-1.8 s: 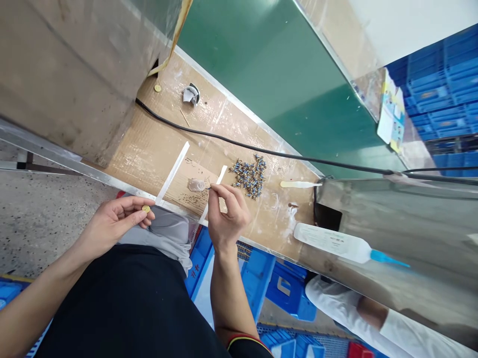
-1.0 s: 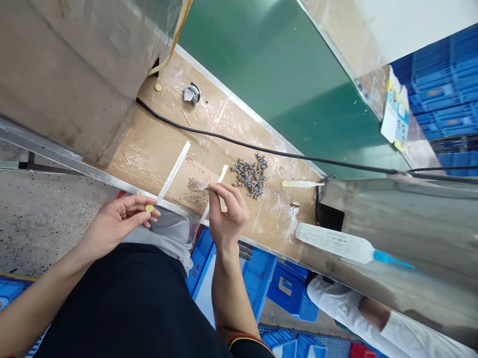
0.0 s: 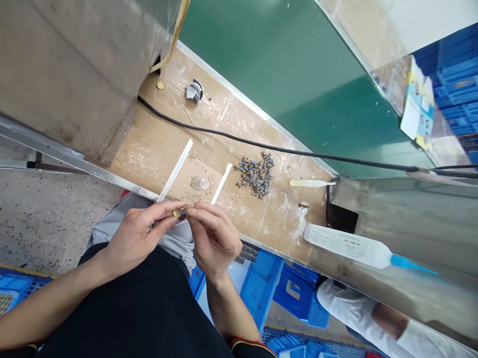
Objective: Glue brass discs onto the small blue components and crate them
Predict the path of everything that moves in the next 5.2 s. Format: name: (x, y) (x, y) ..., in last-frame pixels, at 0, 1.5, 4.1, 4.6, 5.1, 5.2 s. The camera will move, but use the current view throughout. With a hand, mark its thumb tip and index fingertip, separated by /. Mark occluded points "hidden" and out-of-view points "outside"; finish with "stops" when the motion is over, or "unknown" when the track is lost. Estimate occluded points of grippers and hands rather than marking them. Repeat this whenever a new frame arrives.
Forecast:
brass disc: (177, 213) (181, 224) hidden hidden hidden hidden
small blue component: (184, 212) (185, 224) hidden hidden hidden hidden
left hand: (178, 217)/(188, 203) (177, 227)/(193, 217) unknown
right hand: (190, 214)/(187, 213) (193, 229)/(189, 228) (265, 260)/(265, 262) (255, 250)/(257, 253) (300, 271)/(281, 263) (306, 249)/(286, 241)

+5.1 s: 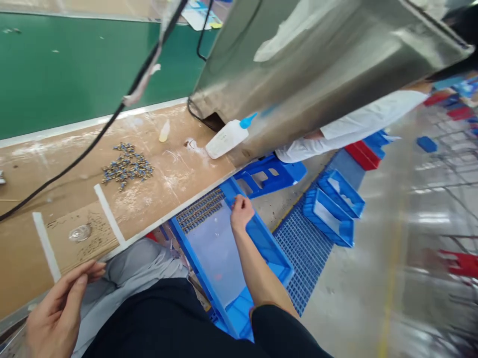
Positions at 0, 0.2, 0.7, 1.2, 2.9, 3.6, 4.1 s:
right hand: (235, 190)/(228, 195) (205, 187)/(201, 190) (119, 191)/(121, 192) (128, 208)/(130, 203) (120, 215)/(119, 216) (84, 242)/(77, 246) (83, 242)/(71, 249)

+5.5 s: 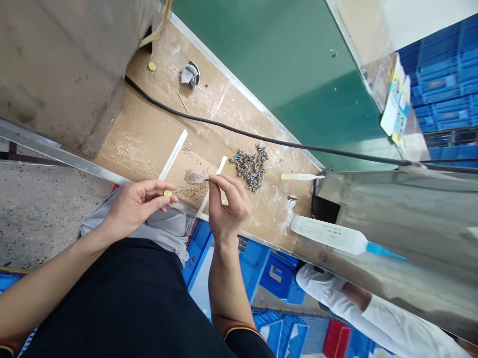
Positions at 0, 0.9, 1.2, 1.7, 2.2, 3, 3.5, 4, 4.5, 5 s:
brass disc: (168, 193) (175, 197) (181, 200) (181, 203) (182, 207) (188, 218) (193, 222) (192, 214) (238, 237) hidden
small blue component: (206, 179) (213, 189) (189, 201) (187, 203) (187, 209) (190, 224) (197, 225) (192, 218) (238, 238) hidden
left hand: (174, 198)/(176, 189) (179, 200)/(185, 190) (182, 205)/(192, 194) (184, 208)/(192, 195) (181, 212)/(193, 194) (185, 222)/(204, 202) (187, 225)/(205, 201) unknown
right hand: (214, 181)/(207, 178) (217, 192)/(216, 188) (195, 205)/(195, 202) (194, 206)/(191, 203) (194, 213)/(190, 211) (193, 232)/(198, 231) (199, 220)/(196, 222) (196, 212)/(192, 207) (246, 239)/(239, 233) (250, 246)/(251, 248)

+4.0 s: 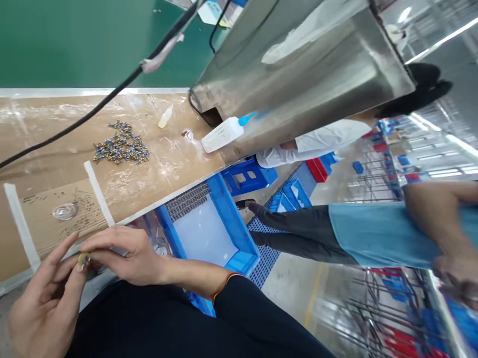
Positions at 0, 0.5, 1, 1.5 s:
brass disc: (82, 260) (155, 223) hidden hidden
small blue component: (86, 263) (157, 223) hidden hidden
right hand: (85, 255)/(77, 255) (161, 219)/(157, 217) (211, 194)/(214, 194) unknown

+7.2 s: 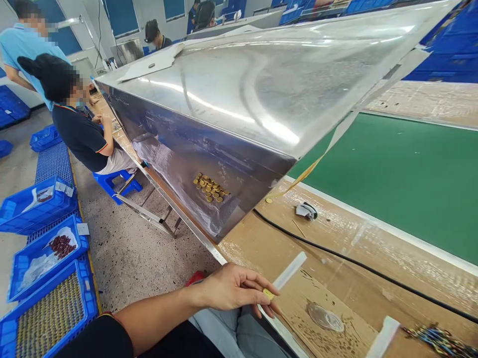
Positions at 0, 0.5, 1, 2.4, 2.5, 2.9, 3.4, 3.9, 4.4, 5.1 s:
brass disc: (268, 294) (269, 296) (278, 296) (282, 300) (283, 301) (282, 299) (282, 300) (282, 301) (282, 299) (310, 327)
small blue component: hidden hidden hidden (349, 322) (349, 323) (347, 323) (352, 328) (357, 328) (351, 328) outside
left hand: (279, 304)/(279, 297) (281, 308)/(284, 301) (299, 314)/(287, 304) (288, 307)/(291, 300) (289, 306)/(291, 299) (289, 306)/(292, 300) (289, 306)/(293, 300) (289, 307)/(292, 300) (288, 307)/(293, 301) (320, 336)/(331, 333)

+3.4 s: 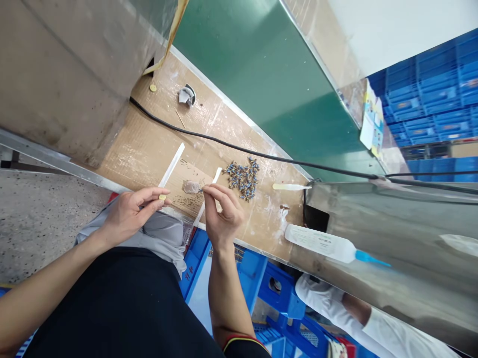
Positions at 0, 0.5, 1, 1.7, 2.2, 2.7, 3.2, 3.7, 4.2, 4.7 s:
brass disc: (162, 197) (162, 197) (162, 197) (178, 209) (185, 214) (172, 205) (168, 203) (168, 201) (181, 209) (181, 211)
small blue component: (200, 190) (203, 189) (200, 190) (206, 210) (198, 215) (208, 195) (202, 191) (204, 191) (188, 210) (187, 211)
left hand: (166, 200)/(170, 192) (166, 201)/(169, 192) (166, 201)/(170, 192) (183, 213)/(190, 203) (190, 220)/(197, 207) (177, 209)/(178, 204) (172, 202)/(174, 201) (174, 203)/(176, 197) (182, 213)/(189, 203) (181, 215)/(190, 205)
right hand: (209, 191)/(201, 189) (211, 192)/(204, 189) (208, 194)/(201, 189) (211, 211)/(213, 210) (204, 217)/(206, 216) (215, 198)/(212, 195) (210, 193)/(204, 190) (211, 194)/(206, 191) (194, 214)/(195, 211) (193, 215)/(193, 212)

